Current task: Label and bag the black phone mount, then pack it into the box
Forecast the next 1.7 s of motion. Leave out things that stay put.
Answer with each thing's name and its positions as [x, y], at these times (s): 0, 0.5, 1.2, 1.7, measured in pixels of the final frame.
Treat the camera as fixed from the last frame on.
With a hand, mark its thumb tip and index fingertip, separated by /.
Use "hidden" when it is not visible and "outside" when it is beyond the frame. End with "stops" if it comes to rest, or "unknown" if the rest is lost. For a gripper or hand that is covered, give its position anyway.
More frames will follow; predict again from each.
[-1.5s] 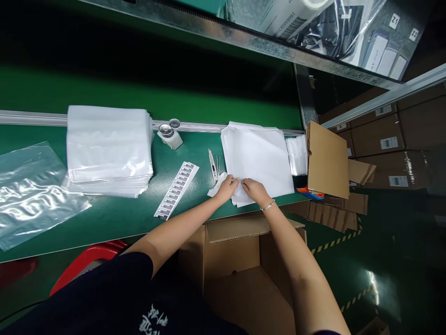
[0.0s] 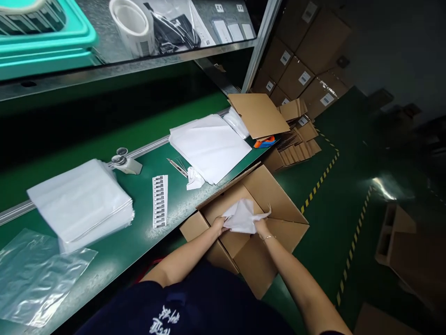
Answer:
left hand: [228, 211]/[228, 211] [221, 214]/[221, 208] [235, 214]/[237, 206] [231, 213]/[233, 205]
right hand: [251, 215]/[251, 217] [251, 218]/[252, 218] [247, 229]/[248, 230] [243, 224]/[248, 221]

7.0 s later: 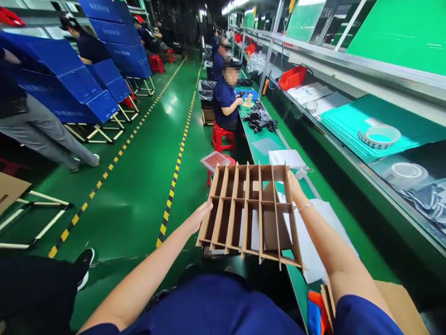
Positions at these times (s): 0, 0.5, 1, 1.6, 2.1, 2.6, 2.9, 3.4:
cardboard divider grid: [249, 210] [243, 218] [240, 219] [240, 219] [237, 219] [239, 222] [239, 220] [238, 216]
left hand: [213, 206]/[219, 205] [213, 210]/[217, 209] [217, 198]/[218, 191] [228, 189]/[227, 187] [248, 221]/[251, 211] [231, 207]/[231, 199] [232, 206]/[233, 197] [238, 225]/[241, 214]

